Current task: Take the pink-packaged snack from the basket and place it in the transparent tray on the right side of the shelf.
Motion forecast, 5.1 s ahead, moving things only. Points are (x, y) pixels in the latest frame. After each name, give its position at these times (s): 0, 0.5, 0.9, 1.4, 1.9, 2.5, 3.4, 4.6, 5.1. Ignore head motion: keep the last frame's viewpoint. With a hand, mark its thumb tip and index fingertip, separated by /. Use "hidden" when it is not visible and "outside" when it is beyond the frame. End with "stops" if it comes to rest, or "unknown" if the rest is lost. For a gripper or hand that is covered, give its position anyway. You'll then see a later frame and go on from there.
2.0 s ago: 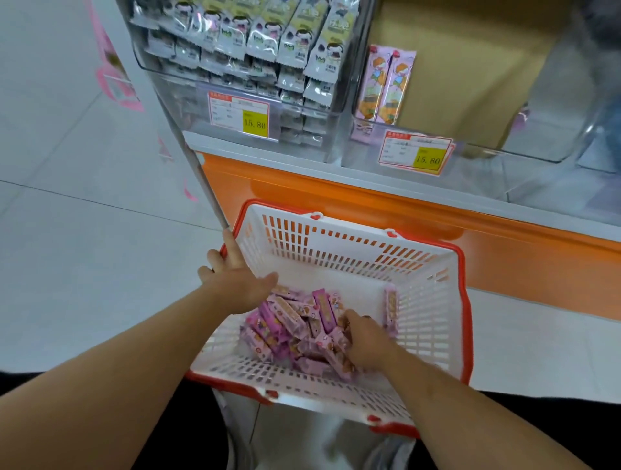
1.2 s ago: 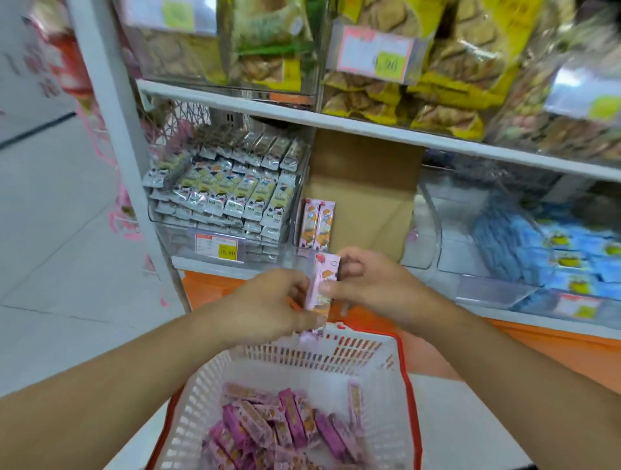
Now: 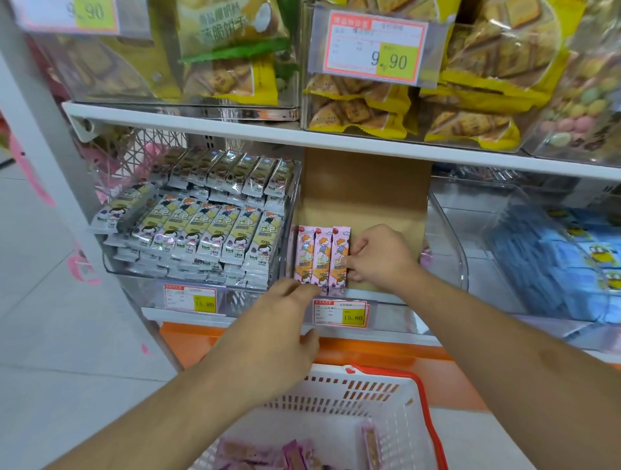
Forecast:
pink snack packet: hidden hidden hidden outside (280, 459) (344, 362) (363, 263) (355, 260) (355, 260)
left hand: (322, 317)/(326, 269) (318, 322)/(321, 264) (260, 367)/(260, 329) (219, 423)/(174, 392) (220, 413)/(174, 392) (345, 395)/(343, 355) (321, 316)/(332, 276) (262, 364)/(268, 340) (206, 419)/(177, 415)
right hand: (346, 263)/(354, 262) (344, 256)/(358, 258) (321, 352)/(323, 348) outside/(269, 458) (288, 464)/(283, 454) (368, 345)/(339, 305) (362, 266)/(370, 260) (345, 308)/(342, 307) outside

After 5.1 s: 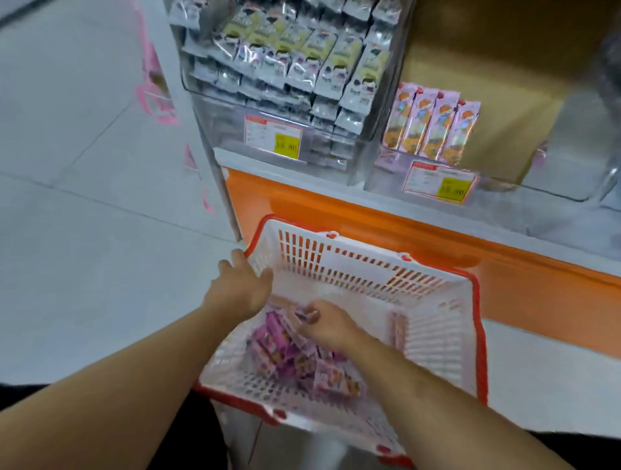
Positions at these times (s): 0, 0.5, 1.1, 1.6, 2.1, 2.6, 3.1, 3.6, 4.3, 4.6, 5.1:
pink snack packet: (303, 316) (305, 320) (486, 195) (492, 127) (482, 143) (495, 137) (494, 142) stops
pink snack packet: hidden hidden hidden hidden hidden hidden (351, 411) (320, 373) (362, 292) (498, 199) (590, 102)
left hand: (268, 267)/(240, 260) (273, 256)/(237, 253) (527, 169)/(488, 142) (459, 183)/(463, 131) (454, 194)/(462, 145) (451, 183)/(474, 125) (283, 251)/(281, 225) (273, 269)/(239, 247) (311, 253)/(306, 266) (442, 228)/(442, 212) (572, 98)/(552, 62)
right hand: (297, 315)/(306, 326) (314, 331)/(314, 323) (512, 198)/(480, 188) (495, 126)/(507, 132) (492, 144)/(509, 144) (514, 111)/(536, 120) (379, 230)/(386, 224) (319, 395)/(315, 370) (368, 285)/(349, 260) (496, 217)/(468, 163) (526, 143)/(548, 115)

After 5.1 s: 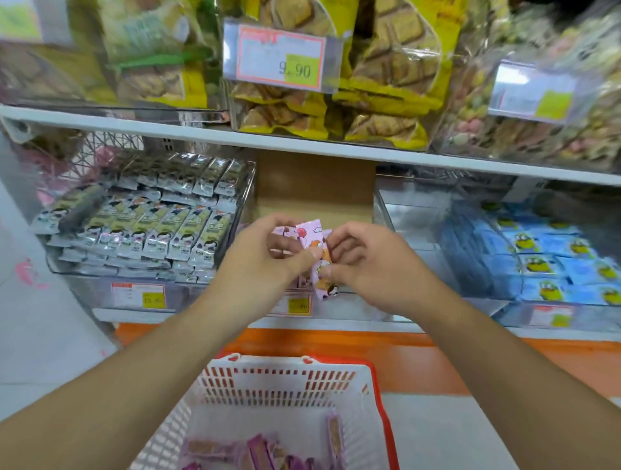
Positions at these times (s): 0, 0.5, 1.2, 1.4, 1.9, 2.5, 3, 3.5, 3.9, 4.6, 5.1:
pink snack packet: (317, 258) (351, 253) (343, 260) stops
pink snack packet: hidden hidden hidden hidden hidden outside outside (272, 376) (286, 299) (365, 247) (361, 259)
left hand: (323, 247)/(308, 227) (354, 244)/(345, 234) (346, 249)/(346, 226) (346, 247)/(346, 227) (259, 322)/(270, 317) (186, 428)/(131, 398) (185, 427)/(133, 397) (227, 358)/(241, 354) (268, 315)/(278, 308) (369, 241)/(363, 226) (363, 250)/(366, 229)
right hand: (319, 272)/(324, 253) (381, 244)/(376, 225) (376, 246)/(375, 226) (378, 246)/(374, 223) (303, 331)/(293, 317) outside outside (268, 348)/(266, 342) (319, 299)/(316, 294) (393, 252)/(392, 229) (385, 253)/(394, 232)

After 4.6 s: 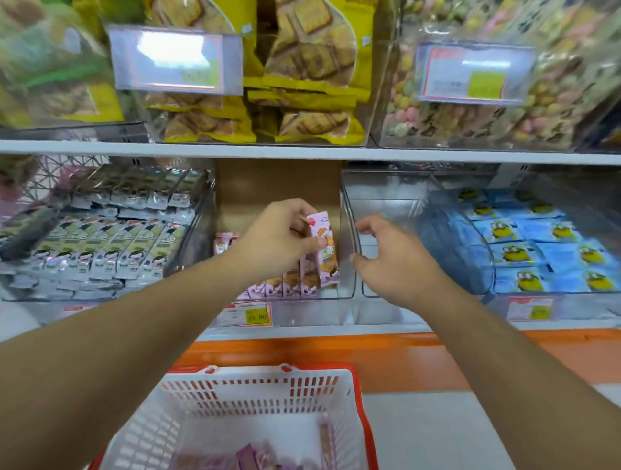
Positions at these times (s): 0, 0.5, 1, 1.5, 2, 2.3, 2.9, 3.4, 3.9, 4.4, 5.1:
pink snack packet: (324, 249) (329, 261) (325, 264) (317, 257) stops
pink snack packet: (193, 469) (193, 469) (193, 469) (193, 469) (193, 469) (191, 465) (188, 438) (209, 315) (205, 299) (228, 241) (219, 279)
left hand: (327, 243)/(319, 228) (329, 252)/(331, 230) (321, 251)/(324, 227) (214, 354)/(222, 349) (139, 440)/(114, 406) (134, 432)/(110, 403) (136, 422)/(113, 391) (175, 343)/(181, 320) (195, 277)/(192, 260) (176, 326)/(186, 278) (186, 326)/(188, 273)
right hand: (352, 253)/(352, 228) (344, 254)/(353, 232) (341, 256)/(353, 229) (262, 345)/(255, 314) outside outside/(201, 443) (201, 413)/(199, 422) (219, 266)/(237, 306) (210, 298)/(204, 254) (227, 233)/(229, 205) (207, 271)/(214, 242)

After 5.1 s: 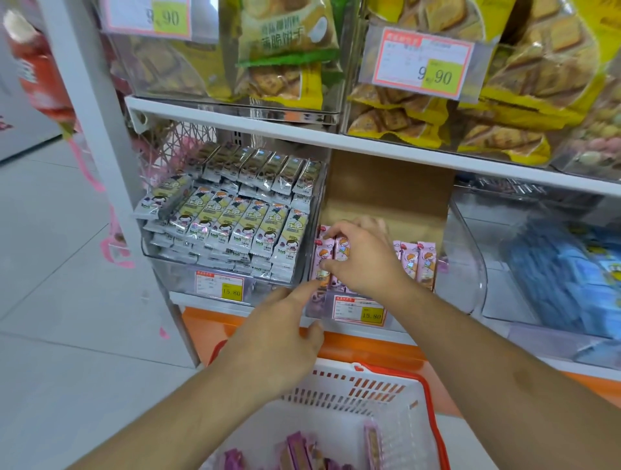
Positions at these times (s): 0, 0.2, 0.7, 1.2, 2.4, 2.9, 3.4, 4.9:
pink snack packet: outside outside outside (280, 461) (368, 329) (385, 245) (345, 267) (341, 277)
left hand: (322, 312)/(324, 261) (318, 314)/(322, 265) (245, 366)/(240, 339) (225, 389)/(197, 371) (350, 358)/(356, 344) (351, 321)/(347, 285) (340, 324)/(345, 273) (237, 410)/(191, 373)
right hand: (317, 260)/(326, 234) (320, 258)/(331, 228) (288, 375)/(285, 348) (273, 465)/(270, 426) (402, 350)/(375, 314) (385, 236)/(400, 221) (337, 268)/(343, 245) outside/(311, 426)

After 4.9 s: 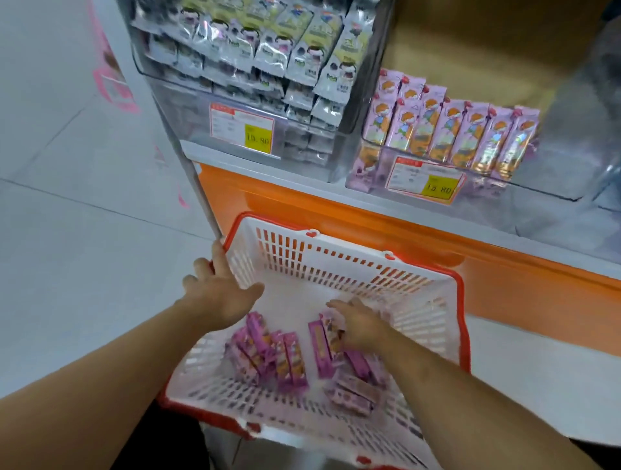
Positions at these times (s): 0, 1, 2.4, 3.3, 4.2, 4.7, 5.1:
pink snack packet: (333, 334) (430, 194) (483, 112) (483, 112) (483, 112) hidden hidden
pink snack packet: (243, 362) (243, 362) hidden (232, 352) (438, 218) (488, 132) (560, 94)
left hand: (261, 279)/(213, 239) (393, 260)/(402, 245) (369, 184)/(369, 161) (239, 256)/(212, 253) (423, 217)/(427, 242) (558, 97)/(473, 90) (517, 67)/(506, 72)
right hand: (337, 345)/(330, 303) (416, 228)/(438, 165) (454, 147)/(475, 105) (226, 357)/(231, 335) (461, 226)/(464, 174) (519, 168)/(526, 125) (553, 108)/outside

